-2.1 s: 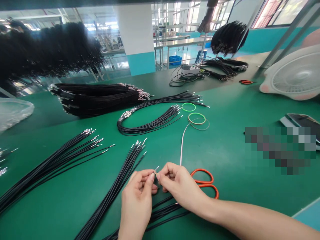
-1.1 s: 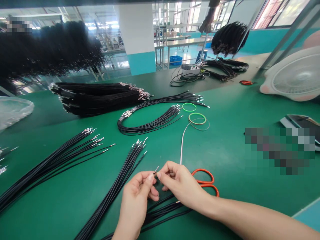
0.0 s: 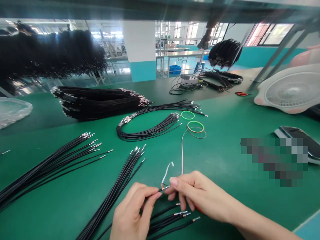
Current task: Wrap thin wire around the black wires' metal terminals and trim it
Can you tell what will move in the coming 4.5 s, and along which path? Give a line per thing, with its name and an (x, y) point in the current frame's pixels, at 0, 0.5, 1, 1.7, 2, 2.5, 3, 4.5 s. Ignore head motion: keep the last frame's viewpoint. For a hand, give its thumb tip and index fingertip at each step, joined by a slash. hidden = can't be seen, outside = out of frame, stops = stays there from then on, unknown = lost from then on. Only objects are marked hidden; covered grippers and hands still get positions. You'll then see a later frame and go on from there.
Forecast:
orange-handled scissors: (201, 194) (201, 194) (201, 194) (200, 188) (198, 199) (191, 199) (189, 199) (193, 175)
thin copper wire strip with white backing: (183, 137) (174, 139) (174, 140) (172, 141) (172, 141) (171, 141) (171, 141) (166, 136)
black wire with metal terminal: (161, 190) (164, 195) (162, 194) (164, 194) (166, 195) (167, 196) (167, 196) (173, 212)
left hand: (155, 194)/(161, 193) (157, 201)/(166, 200) (162, 193)/(164, 198) (167, 192)/(167, 194) (167, 195)/(169, 194) (168, 198)/(169, 196) (168, 198)/(168, 198) (170, 208)/(173, 208)
right hand: (170, 176)/(169, 198) (162, 187)/(167, 196) (162, 184)/(167, 196) (203, 191)/(187, 181) (189, 213)/(192, 193) (185, 211)/(187, 193) (183, 207)/(187, 193) (167, 176)/(160, 175)

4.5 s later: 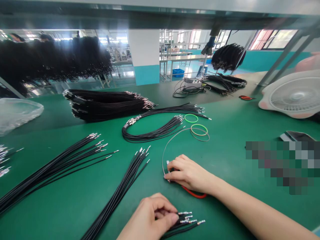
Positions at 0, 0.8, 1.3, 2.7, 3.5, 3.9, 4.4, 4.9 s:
thin copper wire strip with white backing: (171, 139) (171, 138) (181, 142) (182, 141) (181, 144) stops
black wire with metal terminal: hidden hidden (138, 174) (159, 185) (161, 187) stops
left hand: (174, 210)/(177, 210) (156, 182)/(159, 179) (140, 175)/(140, 168) (157, 189)/(161, 192) (160, 188)/(158, 181) (161, 188)/(160, 183) (160, 191)/(161, 183) (160, 191)/(162, 185)
right hand: (171, 177)/(165, 177) (169, 175)/(163, 176) (166, 178)/(160, 178) (166, 176)/(160, 179) (165, 183)/(163, 193) (166, 183)/(170, 195) (169, 186)/(171, 195) (169, 186)/(170, 195)

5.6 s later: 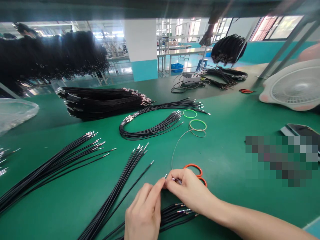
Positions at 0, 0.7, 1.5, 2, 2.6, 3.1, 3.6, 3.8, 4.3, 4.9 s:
black wire with metal terminal: (163, 180) (161, 181) (159, 181) (159, 182) (159, 181) (158, 179) (158, 179) (156, 179) (166, 191) (169, 194)
left hand: (159, 191)/(164, 179) (160, 185)/(165, 180) (159, 181)/(158, 176) (160, 183)/(160, 179) (161, 182)/(162, 179) (159, 178)/(159, 178) (158, 176)/(159, 181) (159, 178)/(157, 177) (155, 194)/(164, 193) (159, 200)/(169, 195)
right hand: (168, 182)/(171, 191) (166, 181)/(167, 192) (163, 179)/(167, 186) (164, 181)/(168, 186) (163, 179)/(167, 185) (159, 179)/(163, 186) (159, 179)/(161, 186) (162, 179)/(161, 168) (170, 175)/(173, 196) (165, 183)/(174, 192)

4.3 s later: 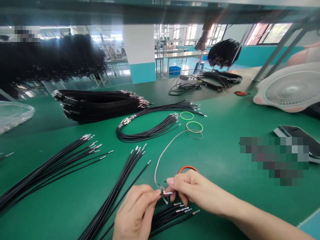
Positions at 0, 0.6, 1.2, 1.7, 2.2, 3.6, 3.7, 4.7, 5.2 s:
orange-handled scissors: (188, 169) (188, 169) (188, 169) (188, 169) (195, 183) (197, 205) (197, 205) (186, 190) (197, 178)
black wire with metal terminal: (162, 194) (166, 198) (167, 197) (165, 194) (166, 195) (172, 204) (172, 204) (167, 200) (166, 202)
left hand: (152, 198)/(161, 196) (156, 203)/(166, 199) (161, 204)/(168, 201) (163, 195)/(166, 206) (171, 195)/(170, 194) (175, 204)/(173, 205) (175, 204)/(173, 205) (167, 200)/(169, 201) (169, 201)/(171, 204)
right hand: (166, 178)/(170, 200) (161, 186)/(171, 195) (162, 188)/(171, 196) (166, 180)/(170, 192) (199, 183)/(184, 170) (191, 210)/(194, 200) (191, 209)/(194, 200) (189, 188)/(183, 186) (170, 198)/(173, 202)

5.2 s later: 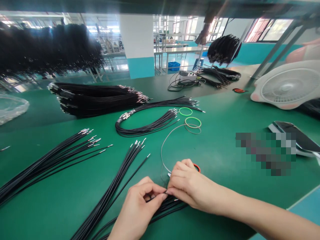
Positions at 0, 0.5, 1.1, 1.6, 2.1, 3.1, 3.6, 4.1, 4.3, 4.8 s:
black wire with metal terminal: (165, 193) (167, 204) hidden hidden hidden hidden hidden hidden hidden hidden
black wire with metal terminal: (131, 177) (131, 177) (131, 177) (131, 177) (136, 168) (149, 171) (153, 173) (155, 172) (153, 171) (151, 172)
left hand: (167, 192)/(169, 194) (167, 201)/(164, 205) (165, 183)/(160, 185) (161, 176)/(157, 188) (142, 166)/(139, 166) (152, 170)/(149, 164) (153, 176)/(152, 174) (155, 175)/(155, 173) (153, 172)/(147, 169) (154, 172)/(152, 169)
right hand: (168, 189)/(171, 192) (167, 171)/(162, 173) (170, 154)/(165, 157) (162, 180)/(155, 175) (161, 166)/(159, 169) (158, 170)/(163, 182) (158, 169)/(164, 180) (159, 169)/(165, 180) (160, 172)/(162, 179) (161, 166)/(163, 174)

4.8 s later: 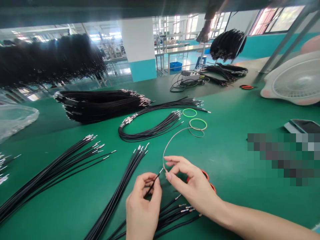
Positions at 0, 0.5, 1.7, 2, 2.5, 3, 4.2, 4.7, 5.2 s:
black wire with metal terminal: (155, 179) (158, 180) (156, 178) (159, 178) (162, 177) (163, 177) (159, 178) (161, 187) (165, 192)
left hand: (159, 178)/(156, 175) (160, 182)/(161, 179) (157, 178)/(153, 175) (159, 180)/(159, 177) (160, 182)/(164, 178) (161, 183)/(166, 173) (161, 176)/(160, 178) (157, 189)/(163, 189) (160, 195)/(166, 195)
right hand: (166, 173)/(169, 181) (164, 179)/(170, 186) (167, 180)/(169, 187) (164, 176)/(170, 184) (164, 177)/(171, 183) (164, 177)/(171, 183) (162, 177)/(163, 186) (170, 170)/(171, 185) (168, 177)/(172, 187)

